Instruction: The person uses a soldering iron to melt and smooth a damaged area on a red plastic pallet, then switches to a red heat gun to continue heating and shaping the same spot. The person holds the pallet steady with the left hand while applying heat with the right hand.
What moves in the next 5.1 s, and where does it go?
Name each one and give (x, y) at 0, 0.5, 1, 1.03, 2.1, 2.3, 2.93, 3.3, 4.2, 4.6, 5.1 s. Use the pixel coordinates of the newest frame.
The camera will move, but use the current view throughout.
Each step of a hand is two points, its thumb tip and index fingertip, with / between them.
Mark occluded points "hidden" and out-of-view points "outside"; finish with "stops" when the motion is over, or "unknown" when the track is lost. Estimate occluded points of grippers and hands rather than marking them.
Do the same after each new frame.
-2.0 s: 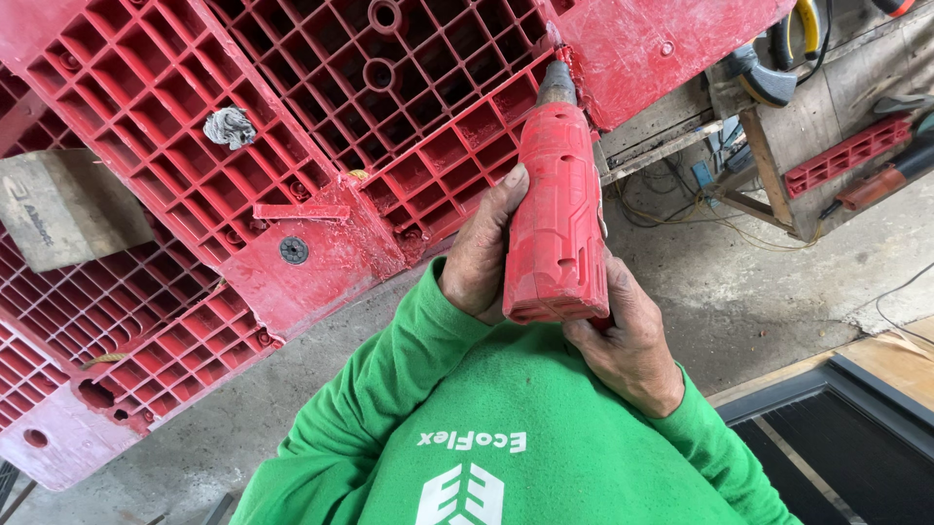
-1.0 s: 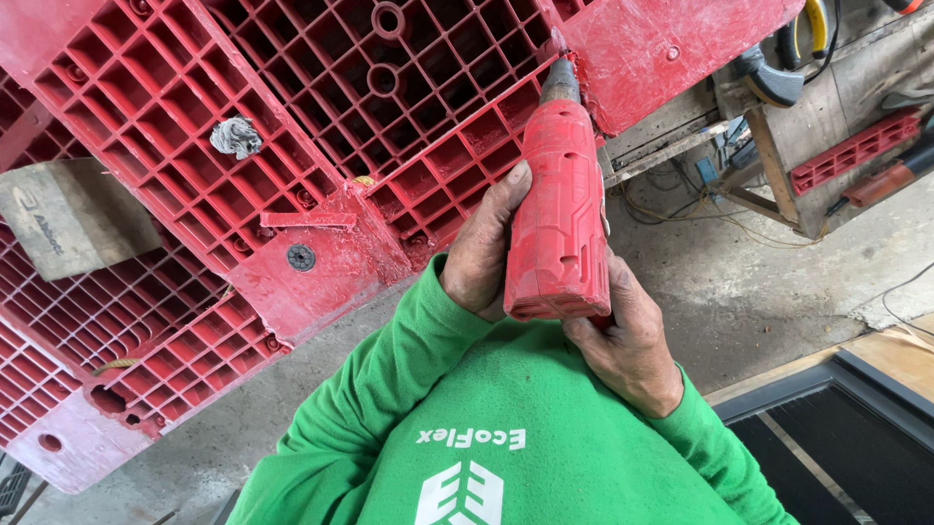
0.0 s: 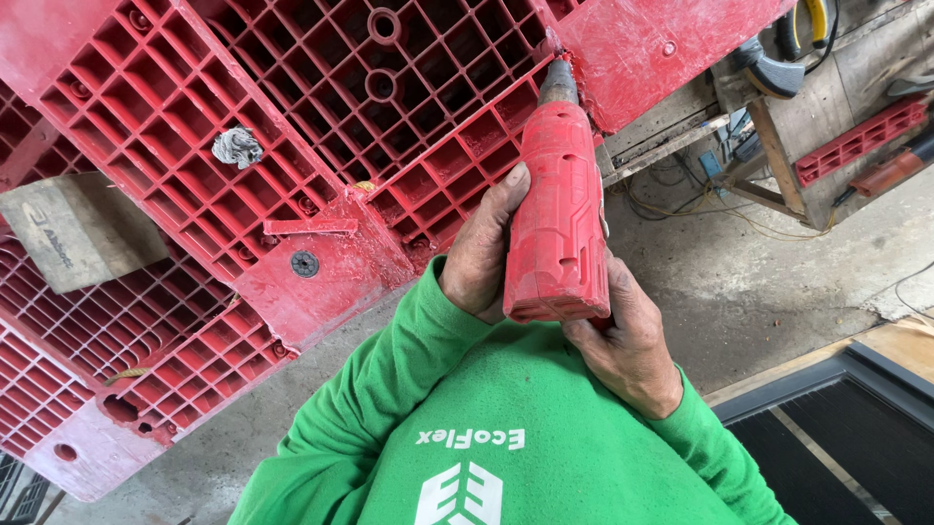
red heat gun: (558, 206) (561, 205) (566, 212) (565, 212) (729, 203) (679, 224) (574, 233) stops
left hand: (515, 169)/(579, 169) (521, 171)/(586, 175) (525, 170)/(591, 172) (521, 167)/(588, 175) (534, 175)/(526, 141) (529, 170)/(526, 142) (541, 169)/(589, 183) (539, 169)/(586, 186) (541, 167)/(590, 194) (540, 168)/(583, 178) (539, 167)/(586, 190)
right hand: (567, 310)/(582, 249) (568, 310)/(582, 251) (566, 316)/(589, 253) (566, 316)/(589, 255) (695, 301)/(695, 252) (630, 316)/(628, 295) (544, 330)/(575, 284) (533, 332)/(597, 267) (535, 334)/(604, 271) (535, 339)/(595, 274) (532, 337)/(596, 273)

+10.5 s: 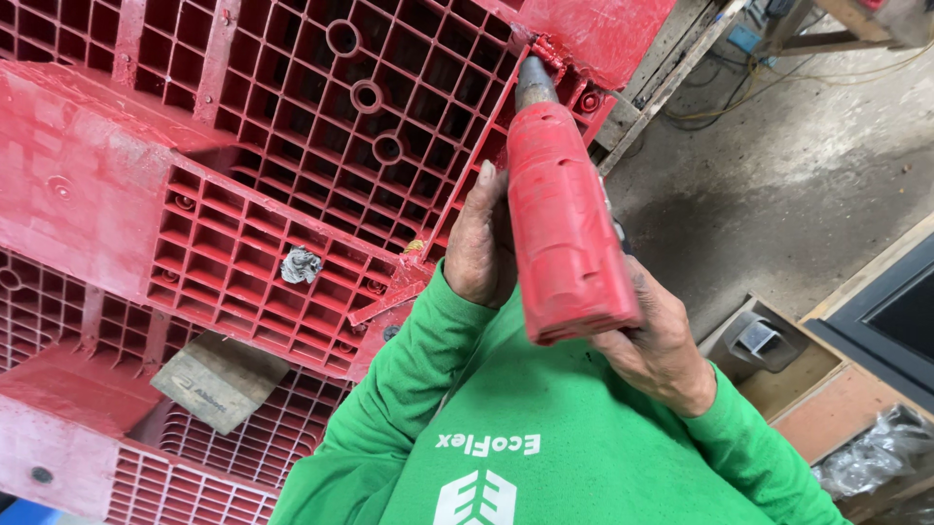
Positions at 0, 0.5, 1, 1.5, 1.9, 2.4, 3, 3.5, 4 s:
red heat gun: (563, 213) (661, 136) (647, 95) (654, 88) (652, 79) (663, 47) (679, 18) (691, 17) outside
left hand: (487, 167)/(550, 158) (523, 198)/(479, 163) (527, 183)/(471, 150) (535, 175)/(481, 143) (536, 169)/(481, 140) (541, 170)/(484, 141) (537, 173)/(483, 141) (505, 158)/(467, 148) (501, 160)/(472, 147)
right hand: (582, 322)/(593, 267) (676, 246)/(663, 206) (702, 187)/(676, 137) (710, 178)/(688, 139) (720, 161)/(690, 120) (736, 127)/(700, 90) (751, 89)/(719, 63) (769, 91)/(733, 56) (788, 18)/(736, 8)

